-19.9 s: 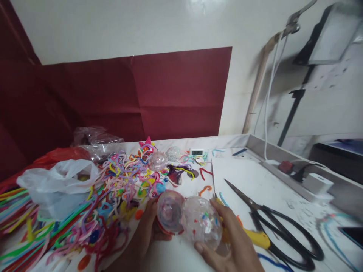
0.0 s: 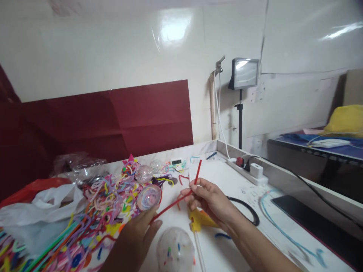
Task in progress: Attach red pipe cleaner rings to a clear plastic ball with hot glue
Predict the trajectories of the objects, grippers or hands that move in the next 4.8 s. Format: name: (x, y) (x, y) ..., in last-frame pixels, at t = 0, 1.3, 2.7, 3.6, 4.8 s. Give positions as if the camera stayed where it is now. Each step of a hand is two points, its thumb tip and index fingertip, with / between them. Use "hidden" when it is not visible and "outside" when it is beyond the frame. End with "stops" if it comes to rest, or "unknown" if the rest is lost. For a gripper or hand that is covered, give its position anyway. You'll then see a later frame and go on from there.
clear plastic ball with colored specks: (175, 251) (176, 254) (179, 231) stops
long red pipe cleaner: (180, 199) (199, 233) (183, 208) hidden hidden
left hand: (153, 220)/(157, 210) outside/(169, 239) (178, 248)/(169, 209) unknown
right hand: (190, 185)/(192, 188) (224, 260)/(213, 251) (210, 235)/(201, 236) (196, 217)/(194, 226) (198, 217)/(196, 228)

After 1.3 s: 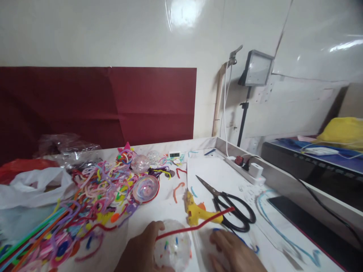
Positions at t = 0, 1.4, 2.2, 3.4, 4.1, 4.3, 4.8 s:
clear plastic ball with colored specks: (172, 246) (175, 223) stops
half ball wrapped in multicolored pipe cleaners: (146, 189) (146, 189) hidden hidden (154, 183) stops
long red pipe cleaner: (196, 227) (180, 201) hidden hidden (190, 212) (182, 206) (175, 194)
left hand: (159, 271)/(164, 231) (173, 240)/(165, 201) unknown
right hand: (218, 253)/(208, 244) (207, 229)/(197, 230) (194, 211)/(190, 219) (196, 211)/(193, 221) (201, 205)/(192, 201) (199, 208)/(194, 210) (204, 201)/(202, 212)

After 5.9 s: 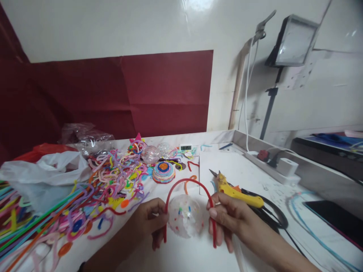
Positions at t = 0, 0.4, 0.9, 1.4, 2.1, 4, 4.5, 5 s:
clear plastic ball with colored specks: (186, 216) (186, 216) (186, 216) (186, 216) (186, 216) (179, 206) (179, 200) (175, 206)
long red pipe cleaner: (188, 180) (183, 194) (190, 248) (189, 240) (186, 246) (188, 179) (204, 180) (197, 186)
left hand: (171, 214)/(164, 220) (171, 225)/(170, 224) (167, 244)/(165, 235) (169, 228)/(162, 232) (174, 239)/(172, 242) (167, 212)/(166, 188) (175, 228)/(164, 182) (171, 236)/(170, 195)
right hand: (206, 210)/(212, 218) (202, 226)/(211, 234) (215, 237)/(207, 232) (211, 239)/(208, 232) (194, 247)/(197, 252) (189, 192)/(199, 202) (197, 190)/(198, 198) (189, 194)/(188, 198)

